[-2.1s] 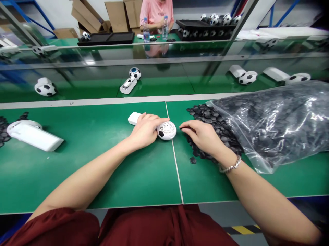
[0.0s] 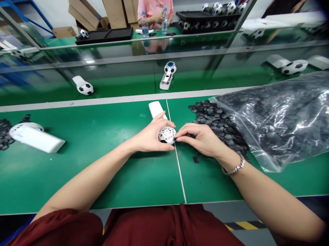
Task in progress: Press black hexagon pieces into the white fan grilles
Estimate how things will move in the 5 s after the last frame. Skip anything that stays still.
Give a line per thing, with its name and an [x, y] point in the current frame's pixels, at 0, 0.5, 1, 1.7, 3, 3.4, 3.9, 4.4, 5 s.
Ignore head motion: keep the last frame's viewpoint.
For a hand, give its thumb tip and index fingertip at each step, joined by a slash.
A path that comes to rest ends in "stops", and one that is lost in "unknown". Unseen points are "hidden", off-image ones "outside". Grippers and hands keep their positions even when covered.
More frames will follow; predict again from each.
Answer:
white soccer-ball handheld fan: [163, 124] [164, 123] [167, 124] [174, 122] [179, 123] [191, 68] [186, 70] stops
white soccer-ball handheld fan: [36, 138] [36, 138] [36, 138] [36, 138] [36, 138] [36, 138] [35, 138] [44, 150] [136, 139]
small black hexagon piece: hidden hidden hidden [182, 127] [171, 134] hidden hidden hidden hidden
left hand: [171, 148]/[176, 129] [171, 143]/[175, 131] [177, 146]/[170, 125] [166, 138]/[169, 121] [168, 138]/[174, 126] [181, 91]/[176, 75] [72, 121]/[31, 103] [49, 141]/[10, 123] [140, 147]/[132, 122]
right hand: [177, 139]/[175, 139] [172, 139]/[176, 139] [194, 126]/[194, 125] [184, 128]/[184, 128] [171, 134]/[175, 134] [184, 123]/[186, 118] [194, 129]/[193, 128] [188, 124]/[187, 125] [184, 126]/[182, 127]

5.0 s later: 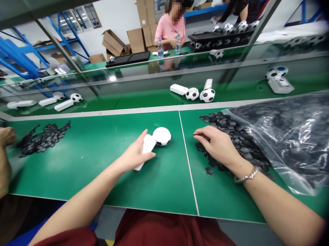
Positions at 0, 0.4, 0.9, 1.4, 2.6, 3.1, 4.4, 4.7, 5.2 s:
white soccer-ball handheld fan: [152, 145] [162, 153] [161, 153] [164, 152] [164, 152] [165, 152] [163, 143] [163, 143] [165, 141]
small black hexagon piece: [194, 135] [183, 148] [177, 153] [178, 152] [177, 152] [179, 154] [173, 151] [172, 153] [171, 154]
small black hexagon piece: hidden hidden hidden hidden hidden [200, 134] [185, 151] [185, 151] [184, 154]
left hand: [154, 152]/[148, 129] [169, 162]/[170, 133] [179, 157]/[179, 134] [179, 158]/[179, 135] [180, 154]/[180, 137] [181, 156]/[180, 138] stops
right hand: [196, 135]/[194, 136] [186, 149]/[185, 149] [181, 153]/[183, 154] [179, 153]/[182, 150] [179, 153]/[181, 144] [198, 134]/[201, 133] [188, 150]/[188, 151] [185, 150]/[190, 151] [188, 144]/[192, 146]

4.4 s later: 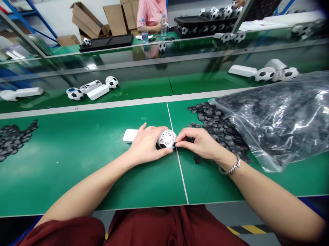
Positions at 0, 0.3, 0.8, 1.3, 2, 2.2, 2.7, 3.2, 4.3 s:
white soccer-ball handheld fan: [151, 138] [151, 138] [153, 136] [161, 133] [161, 127] [162, 127] [163, 128] stops
small black hexagon piece: [174, 145] [174, 145] [173, 147] [168, 151] [158, 144] [157, 144] [158, 145] [158, 145] hidden
small black hexagon piece: hidden hidden hidden hidden [180, 135] [176, 137] [168, 146] stops
left hand: [174, 150]/[170, 130] [175, 148]/[169, 132] [173, 148]/[170, 132] [173, 156]/[178, 136] [164, 147]/[173, 130] [162, 148]/[173, 132] [171, 151]/[175, 135] [169, 148]/[174, 135] [171, 151]/[171, 133]
right hand: [177, 144]/[177, 144] [174, 144]/[179, 144] [177, 137]/[181, 139] [190, 128]/[191, 129] [182, 135]/[180, 131] [181, 137]/[176, 138] [173, 145]/[168, 147] [171, 144]/[173, 145] [193, 122]/[190, 122]

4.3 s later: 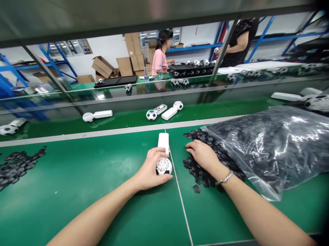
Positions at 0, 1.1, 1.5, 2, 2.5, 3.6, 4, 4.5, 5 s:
white soccer-ball handheld fan: [164, 155] [171, 156] [173, 156] [173, 157] [101, 119] [111, 120] stops
white soccer-ball handheld fan: [97, 115] [97, 115] [97, 115] [97, 115] [97, 115] [138, 140] [149, 154] [155, 161] [155, 163]
small black hexagon piece: hidden hidden hidden hidden hidden hidden [184, 150] [176, 160] [170, 166]
left hand: [170, 178]/[169, 159] [167, 176]/[167, 157] [168, 173]/[168, 158] [165, 173]/[167, 159] [109, 121]/[102, 116] [145, 140]/[150, 121] [160, 152]/[158, 140] [162, 165]/[163, 146] [172, 171]/[168, 147]
right hand: [189, 148]/[187, 148] [174, 167]/[171, 167] [170, 168]/[168, 169] [170, 165]/[171, 162] [197, 152]/[195, 149] [186, 149]/[182, 148] [185, 150]/[184, 150] [179, 160]/[176, 160] [172, 166]/[173, 165]

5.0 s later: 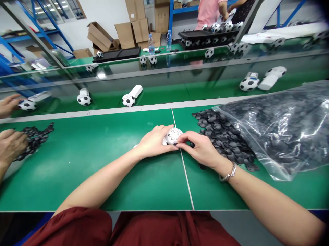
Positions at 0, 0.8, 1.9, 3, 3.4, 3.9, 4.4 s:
white soccer-ball handheld fan: [161, 141] [164, 140] [160, 133] [161, 132] [161, 133] [166, 131] [169, 129]
small black hexagon piece: [176, 144] [176, 143] [167, 142] [167, 142] [166, 142] hidden hidden
small black hexagon piece: hidden [199, 121] [182, 140] [179, 142] [177, 142] [173, 146] [167, 145]
left hand: [178, 148]/[174, 126] [174, 146]/[174, 127] [174, 148]/[176, 128] [179, 145]/[176, 129] [179, 145]/[176, 129] [176, 150]/[178, 130] [176, 152]/[180, 135]
right hand: [179, 144]/[179, 144] [197, 123]/[198, 122] [185, 142]/[184, 142] [179, 142]/[183, 142] [179, 139]/[183, 138] [198, 125]/[195, 126] [183, 143]/[178, 146]

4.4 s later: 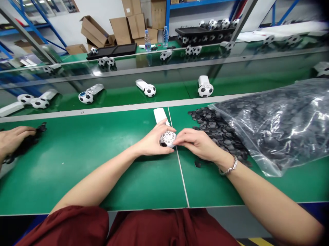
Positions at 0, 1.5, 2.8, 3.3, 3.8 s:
white soccer-ball handheld fan: [164, 128] [170, 130] [178, 130] [164, 87] [164, 87]
small black hexagon piece: hidden [194, 127] [170, 141] hidden hidden
left hand: [171, 151]/[176, 133] [173, 151]/[174, 132] [171, 145]/[175, 134] [169, 97]/[166, 85] [172, 120]/[171, 118]
right hand: [179, 142]/[174, 145] [197, 128]/[195, 130] [171, 140]/[175, 138] unknown

